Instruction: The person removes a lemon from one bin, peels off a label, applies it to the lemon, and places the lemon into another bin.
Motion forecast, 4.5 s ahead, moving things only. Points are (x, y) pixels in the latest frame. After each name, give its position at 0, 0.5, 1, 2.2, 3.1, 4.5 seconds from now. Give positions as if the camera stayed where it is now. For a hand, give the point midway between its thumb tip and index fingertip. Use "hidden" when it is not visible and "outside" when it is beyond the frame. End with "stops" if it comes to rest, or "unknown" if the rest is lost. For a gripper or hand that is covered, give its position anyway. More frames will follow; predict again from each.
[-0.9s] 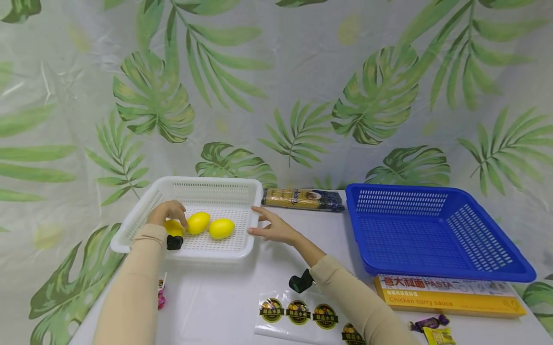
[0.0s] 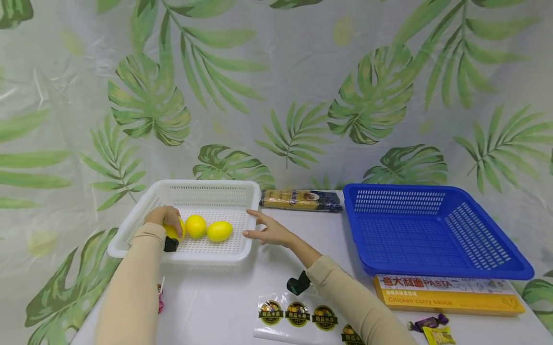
yellow lemon: (175, 229) (203, 195) (246, 207) (308, 243) (306, 239) (306, 239)
left hand: (185, 227) (212, 193) (256, 206) (317, 242) (309, 236) (282, 297)
right hand: (250, 220) (251, 221) (279, 238) (310, 305) stops

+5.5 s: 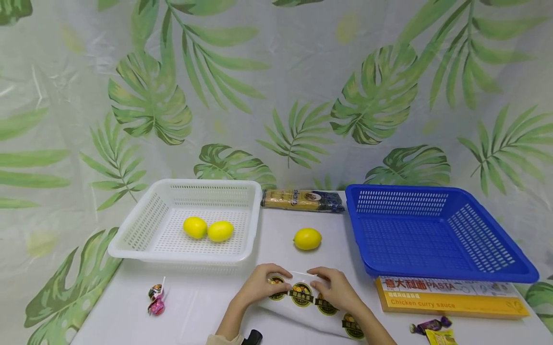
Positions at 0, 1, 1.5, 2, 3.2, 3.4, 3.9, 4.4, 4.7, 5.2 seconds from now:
yellow lemon: (308, 240) (308, 240) (308, 240) (305, 236) (302, 227) (304, 227) (306, 227) (310, 228) (308, 230) (303, 228)
round black and gold label: (276, 287) (281, 273) (294, 243) (300, 231) (304, 223) (307, 224) (307, 225) (309, 226) (308, 227) (300, 226)
left hand: (295, 280) (288, 265) (295, 236) (299, 221) (301, 219) (303, 219) (302, 219) (306, 223) (303, 224) (293, 224)
right hand: (311, 277) (313, 275) (317, 236) (306, 237) (306, 220) (310, 214) (311, 218) (317, 222) (318, 224) (310, 225)

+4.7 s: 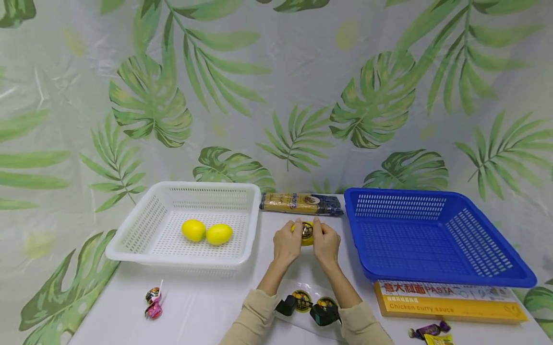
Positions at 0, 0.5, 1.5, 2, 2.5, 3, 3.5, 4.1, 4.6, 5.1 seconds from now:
yellow lemon: (307, 233) (302, 230) (377, 198) (378, 205) (368, 218) stops
round black and gold label: (307, 230) (299, 228) (379, 196) (377, 203) (366, 216) stops
left hand: (302, 227) (292, 226) (359, 226) (362, 233) (361, 232) (361, 233) (337, 224) (230, 185) (205, 198) (204, 225)
right hand: (317, 227) (309, 228) (375, 200) (377, 208) (369, 220) (373, 223) (388, 211) (326, 194) (271, 209) (248, 226)

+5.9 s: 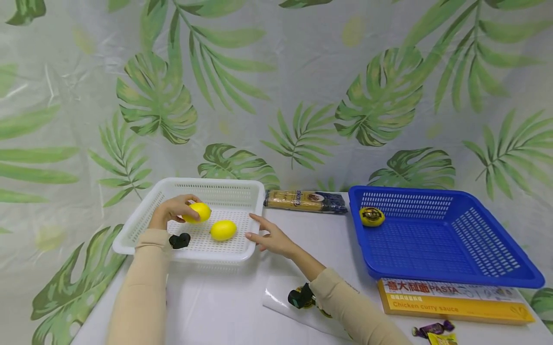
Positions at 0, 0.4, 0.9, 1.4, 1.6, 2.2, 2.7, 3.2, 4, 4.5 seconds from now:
yellow lemon: (197, 213) (222, 200) (289, 225) (311, 238) (311, 239) (312, 241) (309, 237) stops
round black and gold label: (305, 300) (305, 300) (305, 300) (305, 300) (305, 300) (305, 300) (305, 300) (304, 290) (302, 288) (306, 288)
glossy label backing sheet: (315, 310) (315, 310) (315, 310) (315, 310) (315, 310) (315, 310) (317, 309) (317, 299) stops
left hand: (207, 211) (230, 200) (295, 224) (316, 237) (316, 238) (317, 239) (312, 253) (313, 285) (306, 270) (314, 280)
right hand: (254, 224) (274, 234) (304, 273) (315, 289) (316, 290) (316, 290) (325, 292) (323, 274) (318, 268) (320, 269)

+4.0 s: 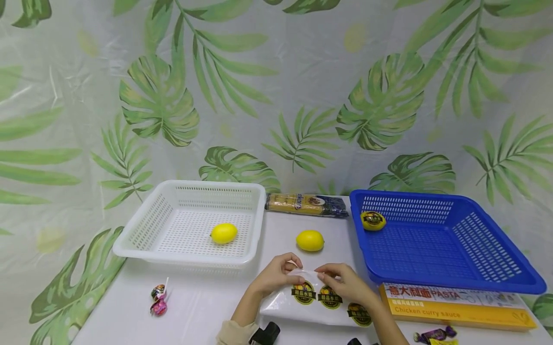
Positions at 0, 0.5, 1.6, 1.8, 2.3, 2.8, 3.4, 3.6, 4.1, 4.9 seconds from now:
yellow lemon: (310, 241) (310, 241) (310, 241) (310, 241) (309, 240) (309, 233) (312, 228) (311, 227) (309, 226) (314, 227)
round black and gold label: (303, 292) (308, 292) (304, 268) (299, 260) (297, 250) (304, 234) (311, 226) (310, 225) (308, 226) (313, 226)
left hand: (307, 274) (315, 284) (300, 261) (295, 253) (293, 240) (302, 220) (310, 214) (310, 216) (307, 219) (305, 223)
right hand: (319, 272) (321, 273) (323, 268) (324, 247) (310, 238) (308, 232) (311, 228) (310, 226) (313, 215) (315, 216)

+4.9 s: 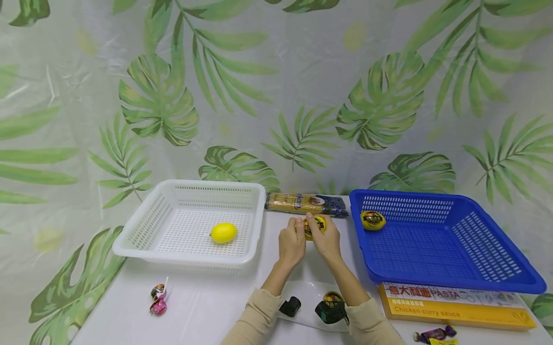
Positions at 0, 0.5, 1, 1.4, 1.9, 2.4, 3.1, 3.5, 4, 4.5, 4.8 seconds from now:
yellow lemon: (314, 226) (311, 230) (311, 232) (310, 233) (313, 232) (338, 226) (395, 200) (403, 208) (400, 219) stops
round black and gold label: (313, 225) (312, 229) (312, 230) (308, 230) (308, 230) (338, 223) (397, 198) (407, 206) (402, 217) stops
left hand: (305, 223) (310, 225) (306, 228) (299, 231) (301, 227) (322, 229) (367, 242) stops
right hand: (315, 215) (320, 220) (320, 218) (318, 218) (313, 229) (339, 225) (394, 203) (404, 209) (403, 221) stops

